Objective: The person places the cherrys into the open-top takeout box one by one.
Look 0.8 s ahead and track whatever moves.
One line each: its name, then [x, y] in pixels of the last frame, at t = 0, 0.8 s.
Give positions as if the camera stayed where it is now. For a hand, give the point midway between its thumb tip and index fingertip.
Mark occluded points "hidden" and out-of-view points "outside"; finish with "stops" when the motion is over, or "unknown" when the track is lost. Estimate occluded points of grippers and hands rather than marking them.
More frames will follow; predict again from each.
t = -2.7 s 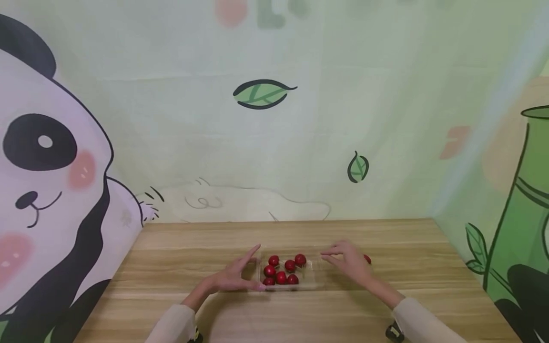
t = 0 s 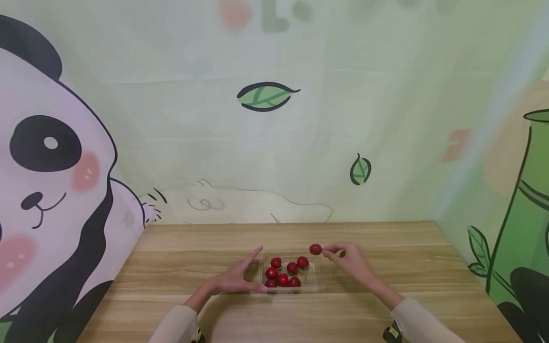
red cherry: [316, 250] [288, 266]
right hand: [316, 246] [289, 259]

